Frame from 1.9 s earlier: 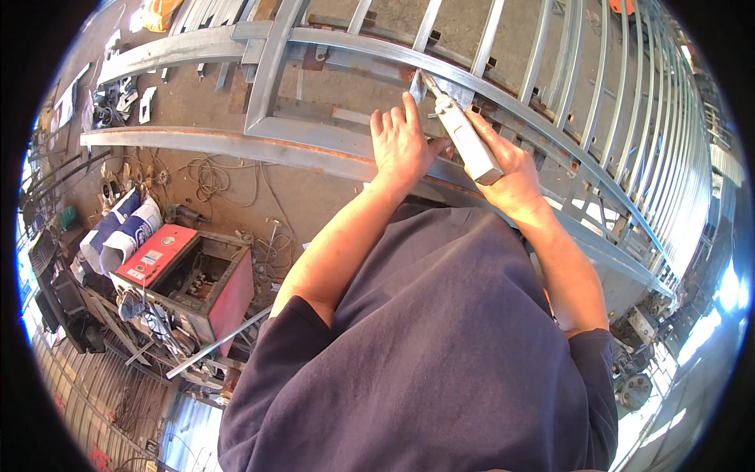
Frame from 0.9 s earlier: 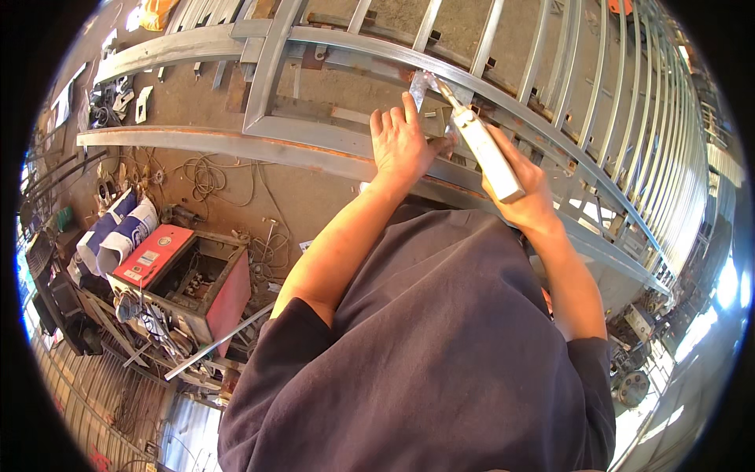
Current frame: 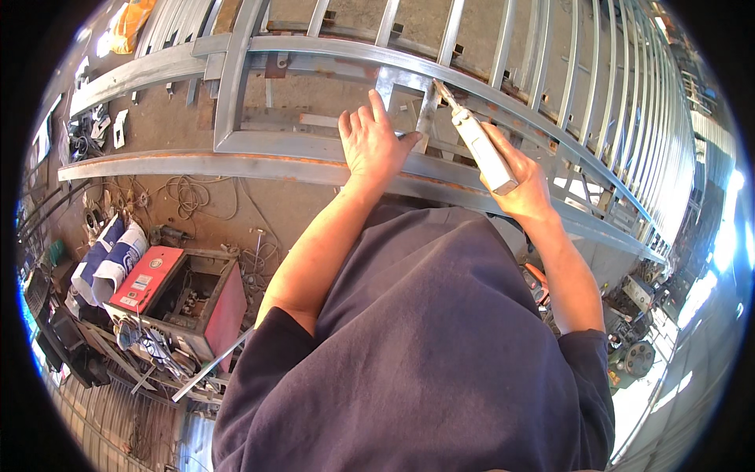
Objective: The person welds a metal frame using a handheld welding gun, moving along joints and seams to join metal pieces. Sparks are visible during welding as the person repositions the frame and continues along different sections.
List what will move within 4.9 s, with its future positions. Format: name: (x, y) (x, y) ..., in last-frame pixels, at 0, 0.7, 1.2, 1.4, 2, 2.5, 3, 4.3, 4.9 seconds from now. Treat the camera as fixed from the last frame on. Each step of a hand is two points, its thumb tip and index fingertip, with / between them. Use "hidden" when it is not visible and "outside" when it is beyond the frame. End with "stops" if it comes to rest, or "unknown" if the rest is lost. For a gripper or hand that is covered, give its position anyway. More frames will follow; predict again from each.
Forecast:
handheld laser welding gun: (480, 147) (482, 146) (488, 149) (490, 149) (486, 151) (488, 153) (446, 140) (456, 140) (465, 130)
left hand: (414, 136)/(369, 91) (415, 135)/(368, 91) (416, 136)/(369, 92) (416, 135)/(369, 91) (416, 137)/(370, 92) (418, 136)/(370, 92) (415, 134)/(371, 91) (416, 136)/(373, 90) (225, 166)/(234, 169)
right hand: (485, 173)/(487, 124) (485, 174)/(489, 124) (491, 174)/(494, 126) (493, 174)/(496, 127) (487, 176)/(492, 129) (490, 176)/(494, 129) (456, 167)/(450, 110) (459, 166)/(458, 111) (481, 159)/(455, 135)

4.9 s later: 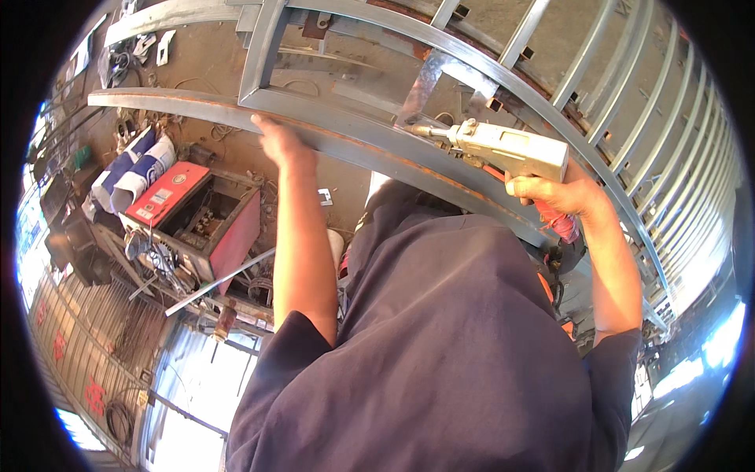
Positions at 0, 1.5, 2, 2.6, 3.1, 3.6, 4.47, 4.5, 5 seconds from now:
handheld laser welding gun: (507, 147) (506, 134) (545, 145) (547, 165) (546, 164) (549, 166) (552, 189) (551, 187) (549, 170)
left hand: (252, 115)/(264, 115) (254, 107)/(272, 111) (252, 108)/(269, 115) (249, 112)/(270, 115) (249, 111)/(271, 114) (250, 111)/(270, 113) (260, 101)/(274, 110) (260, 99)/(273, 109) (288, 101)/(300, 107)
right hand: (512, 185)/(496, 148) (512, 167)/(492, 142) (552, 181)/(533, 156) (553, 197)/(535, 169) (551, 196)/(533, 169) (554, 197)/(537, 169) (556, 224)/(546, 190) (555, 223)/(546, 189) (552, 204)/(543, 175)

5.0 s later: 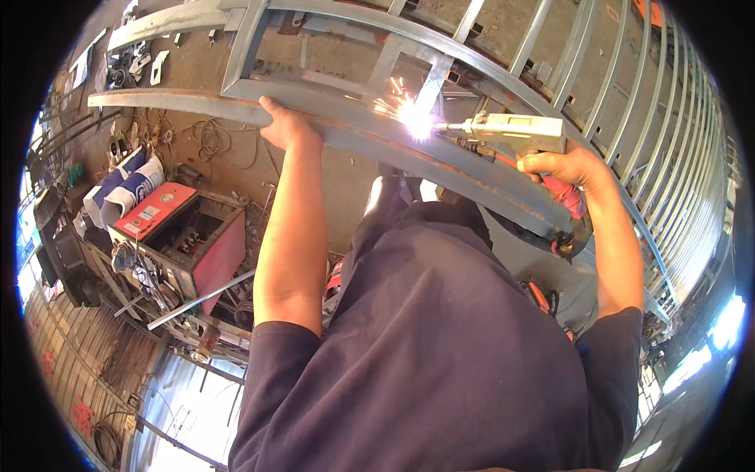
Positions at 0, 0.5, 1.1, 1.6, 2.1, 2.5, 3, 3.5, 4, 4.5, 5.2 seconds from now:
handheld laser welding gun: (514, 132) (575, 136) (685, 349) (686, 367) (692, 220) (646, 159) (635, 149) (635, 151) (635, 151) (637, 154) (648, 177)
left hand: (264, 96)/(276, 107) (262, 98)/(272, 118) (275, 96)/(274, 110) (433, 109)/(405, 94) (576, 95)/(563, 73) (577, 100)/(560, 89) (581, 103)/(563, 89) (577, 103)/(561, 88) (578, 103)/(562, 89) (579, 103)/(562, 89) (608, 130)/(596, 110)
right hand: (523, 163)/(510, 141) (574, 175)/(560, 138) (671, 366)/(677, 323) (700, 350)/(699, 322) (697, 237)/(687, 223) (652, 174)/(638, 167) (641, 164)/(625, 153) (639, 166)/(623, 149) (639, 168)/(624, 151) (641, 171)/(625, 152) (652, 192)/(639, 177)

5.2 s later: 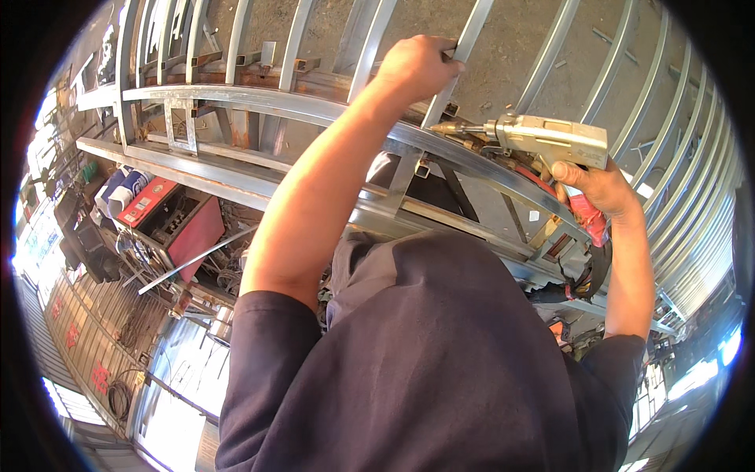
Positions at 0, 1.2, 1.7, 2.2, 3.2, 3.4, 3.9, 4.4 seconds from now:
handheld laser welding gun: (552, 140) (543, 138) (547, 140) (569, 148) (584, 178) stops
left hand: (463, 70)/(448, 46) (461, 68)/(445, 45) (456, 68)/(442, 42) (459, 63)/(446, 36) (511, 101)/(510, 61) stops
right hand: (551, 169)/(542, 142) (542, 167)/(529, 134) (545, 169)/(533, 137) (571, 180)/(560, 158) (584, 207)/(574, 178) (584, 208)/(573, 179) (584, 208)/(577, 186) (585, 209)/(579, 187)

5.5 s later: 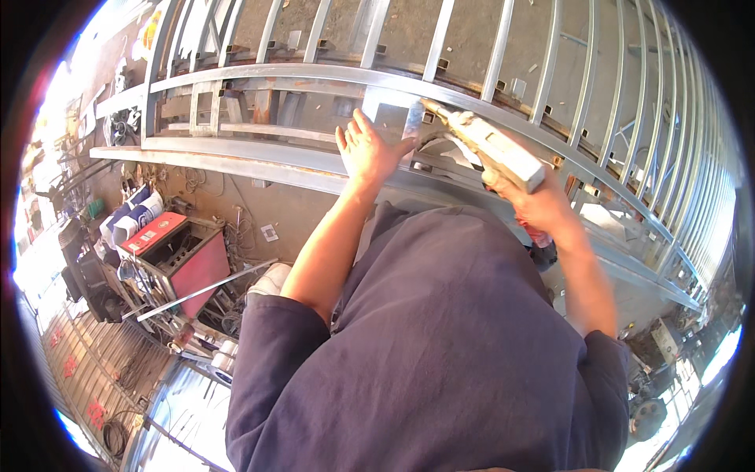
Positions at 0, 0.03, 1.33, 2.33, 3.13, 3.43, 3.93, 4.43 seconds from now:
handheld laser welding gun: (493, 147) (483, 147) (410, 146) (424, 159) (460, 165) (461, 165) (463, 167) (486, 177)
left hand: (413, 144)/(352, 110) (415, 144)/(353, 110) (394, 131)/(379, 110) (393, 126)/(379, 119) (390, 127)/(372, 111) (390, 125)/(374, 112) (390, 126)/(376, 115) (389, 129)/(361, 105)
right hand: (488, 175)/(496, 140) (478, 176)/(488, 135) (417, 172)/(411, 126) (430, 185)/(424, 136) (464, 192)/(467, 148) (467, 193)/(469, 148) (468, 193)/(470, 146) (482, 203)/(490, 157)

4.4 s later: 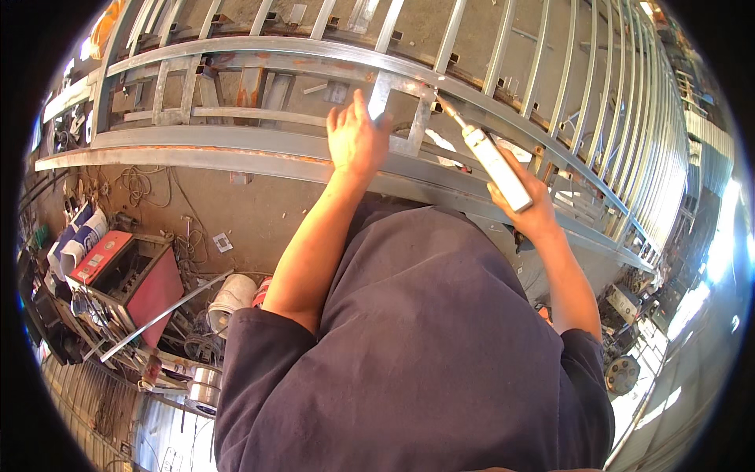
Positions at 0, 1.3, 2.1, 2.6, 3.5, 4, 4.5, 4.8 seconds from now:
handheld laser welding gun: (495, 165) (446, 125) (449, 124) (454, 125) (491, 142) (490, 144) stops
left hand: (386, 118)/(357, 91) (244, 140)/(228, 187) stops
right hand: (492, 189)/(500, 147) (457, 149)/(439, 135) (459, 150)/(441, 136) (466, 151)/(450, 139) (500, 165)/(487, 157) (499, 168)/(488, 159) stops

